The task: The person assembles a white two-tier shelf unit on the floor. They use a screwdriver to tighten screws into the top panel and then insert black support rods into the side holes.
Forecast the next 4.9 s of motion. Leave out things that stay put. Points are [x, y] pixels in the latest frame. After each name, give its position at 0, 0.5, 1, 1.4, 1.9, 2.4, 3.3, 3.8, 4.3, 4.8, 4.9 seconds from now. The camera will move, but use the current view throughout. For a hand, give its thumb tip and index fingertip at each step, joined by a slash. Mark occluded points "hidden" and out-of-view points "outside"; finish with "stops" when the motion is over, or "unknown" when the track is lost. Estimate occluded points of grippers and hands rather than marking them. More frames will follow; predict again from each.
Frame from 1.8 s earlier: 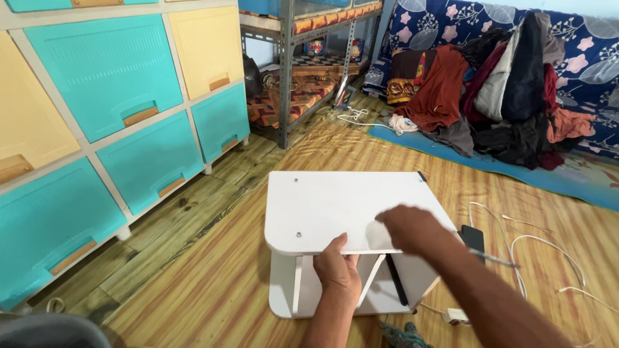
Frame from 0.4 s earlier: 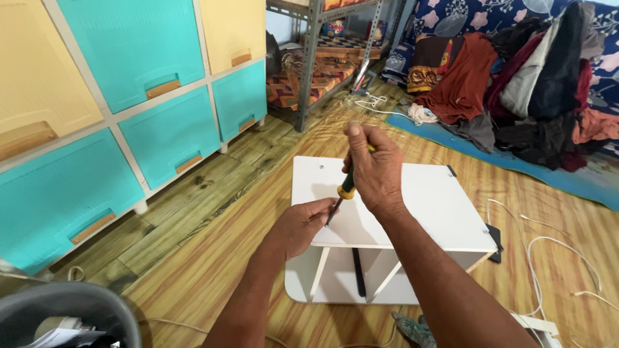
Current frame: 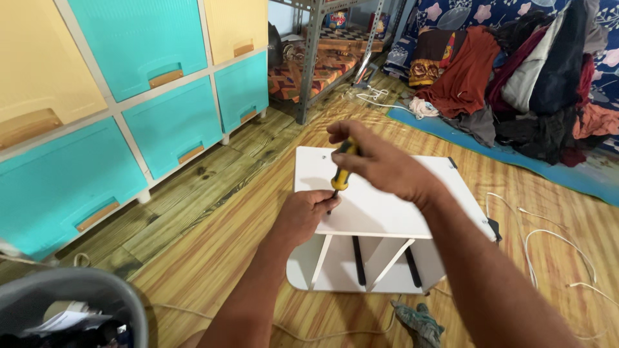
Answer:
yellow and black screwdriver: [342, 174] [349, 174] [350, 179] [349, 180] [348, 184] [348, 181] [347, 181] [351, 177] [347, 123] [342, 124] [342, 124]
left hand: [337, 201]/[336, 200] [341, 204]/[339, 203] [341, 205]/[337, 206] [342, 204]/[339, 203] [343, 205]/[338, 207] [343, 203]/[338, 205] [343, 203]/[336, 207] [345, 204]/[338, 204] [332, 175]/[319, 151] [334, 164]/[326, 146] [333, 164]/[324, 144]
right hand: [333, 156]/[333, 133] [342, 163]/[340, 133] [344, 165]/[355, 152] [343, 170]/[339, 145] [342, 172]/[348, 158] [344, 166]/[340, 148] [344, 173]/[346, 157] [347, 171]/[351, 144] [337, 107]/[355, 88] [332, 105]/[350, 93] [334, 105]/[350, 93]

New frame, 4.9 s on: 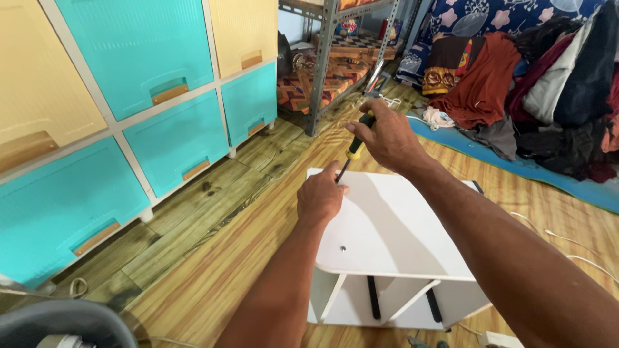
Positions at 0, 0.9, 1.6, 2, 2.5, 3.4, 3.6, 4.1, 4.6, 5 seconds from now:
yellow and black screwdriver: [357, 146] [357, 139] [356, 142] [354, 143] [346, 140] [350, 151] [351, 149] [351, 154] [351, 152] [359, 159]
left hand: [347, 188]/[337, 165] [347, 188]/[335, 165] [346, 186]/[336, 166] [346, 187]/[336, 171] [346, 185]/[337, 174] [354, 167]/[345, 165] [348, 165]/[346, 161] [347, 169]/[347, 166] [345, 169]/[347, 166] [348, 171]/[348, 171]
right hand: [348, 126]/[366, 113] [357, 130]/[356, 106] [351, 126]/[364, 100] [348, 124]/[362, 103] [333, 120]/[340, 97] [346, 144]/[354, 133] [347, 139]/[353, 129] [348, 155]/[355, 141] [361, 146]/[356, 137] [365, 160]/[370, 147]

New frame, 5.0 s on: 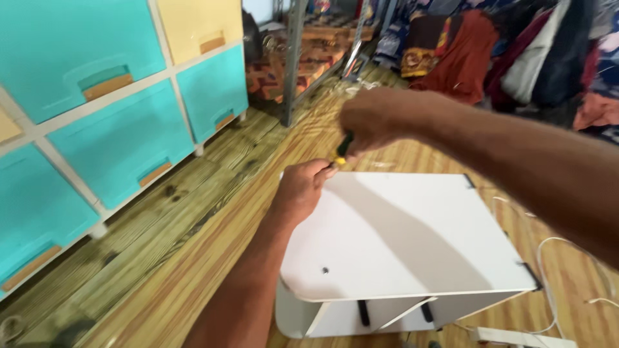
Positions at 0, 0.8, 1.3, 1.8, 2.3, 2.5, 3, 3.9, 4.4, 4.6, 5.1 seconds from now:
yellow and black screwdriver: [342, 153] [330, 146] [330, 145] [331, 141] [326, 140] [327, 139] [426, 135] [519, 143] [509, 142] [509, 141] [504, 142]
left hand: [330, 166]/[330, 166] [325, 165]/[327, 167] [327, 162]/[328, 164] [327, 164]/[327, 168] [327, 159]/[326, 166] [328, 160]/[325, 168] [397, 175]/[393, 175] [475, 174]/[476, 170] [479, 173]/[474, 175] stops
right hand: [348, 154]/[353, 138] [335, 147]/[348, 138] [326, 138]/[334, 126] [329, 135]/[329, 119] [312, 125]/[324, 114] [310, 126]/[321, 108] [422, 117]/[436, 98] [512, 126]/[528, 109] [510, 124]/[514, 102] [509, 124]/[513, 100] [503, 129]/[508, 101]

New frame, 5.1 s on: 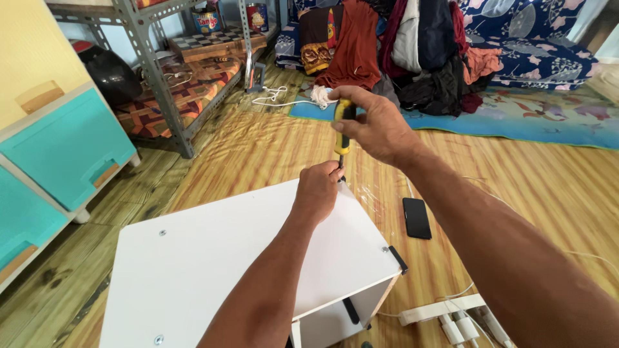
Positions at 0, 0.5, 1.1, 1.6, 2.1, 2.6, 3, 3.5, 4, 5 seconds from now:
yellow and black screwdriver: [343, 138] [349, 137] [411, 203] [425, 222] [415, 230] [413, 225] [411, 228] [414, 224] [407, 233] outside
left hand: [342, 169]/[342, 175] [344, 168]/[342, 176] [367, 227]/[372, 213] [371, 235]/[379, 222] [380, 238]/[379, 231] [386, 234]/[383, 233] [384, 234]/[378, 235] [385, 235]/[377, 239] [387, 232]/[383, 230] [304, 305]/[314, 310]
right hand: [336, 126]/[334, 97] [336, 126]/[339, 97] [385, 168]/[397, 130] [401, 184]/[414, 147] [396, 196]/[391, 157] [395, 194]/[388, 152] [394, 197]/[386, 157] [384, 192]/[389, 156] [370, 195]/[380, 143] [306, 310]/[322, 274]

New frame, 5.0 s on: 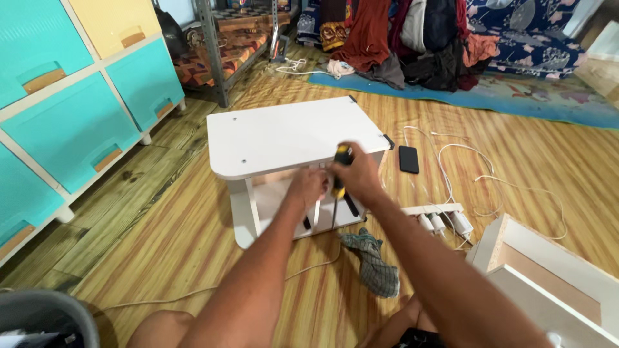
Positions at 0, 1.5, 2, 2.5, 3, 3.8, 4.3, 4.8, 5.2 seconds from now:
white two-tier shelf unit: [298, 164] [298, 161] [296, 158] [296, 144] [266, 120] [282, 141] [300, 148] [302, 150] [304, 144]
yellow and black screwdriver: [339, 182] [264, 266] stops
left hand: [325, 174]/[331, 182] [306, 167]/[311, 166] [294, 154]/[299, 153] [296, 136]/[301, 137] [310, 107]/[314, 107] [363, 157]/[357, 164] [348, 183]/[338, 168] [324, 194]/[323, 193] [311, 204]/[308, 203]
right hand: [329, 164]/[340, 147] [324, 162]/[320, 158] [322, 147]/[313, 155] [322, 132]/[310, 136] [330, 117]/[312, 112] [357, 167]/[339, 159] [367, 192]/[350, 186] [361, 195]/[343, 191] [358, 192]/[348, 195]

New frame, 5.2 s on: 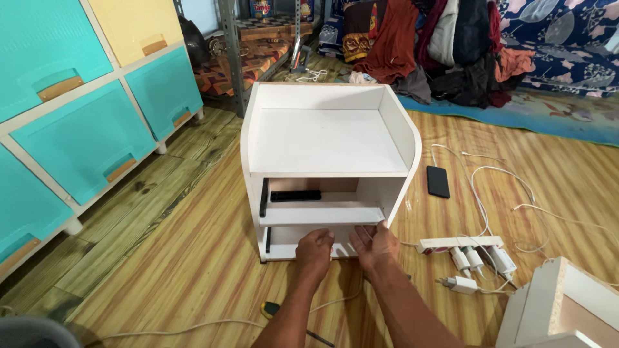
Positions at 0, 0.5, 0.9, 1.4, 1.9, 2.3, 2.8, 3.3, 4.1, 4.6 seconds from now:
black support rod: [296, 198] [296, 198] [296, 198] hidden hidden hidden hidden [334, 257] [339, 238] [333, 237]
black support rod: [297, 193] [297, 193] [297, 193] hidden hidden hidden hidden [343, 260] [358, 247] [356, 240]
left hand: [333, 233]/[329, 230] [323, 236]/[318, 231] [293, 247]/[281, 236] [295, 249]/[286, 246] [285, 214]/[299, 204] [287, 217]/[299, 206] [318, 237]/[318, 234] [331, 240]/[340, 250] [334, 217]/[347, 226] [336, 211]/[346, 221]
right hand: [384, 220]/[373, 223] [358, 226]/[351, 223] [300, 233]/[300, 230] [275, 227]/[280, 225] [298, 223]/[304, 216] [302, 225]/[307, 220] [319, 234]/[319, 236] [336, 235]/[330, 250] [351, 219]/[340, 225] [355, 222]/[344, 225]

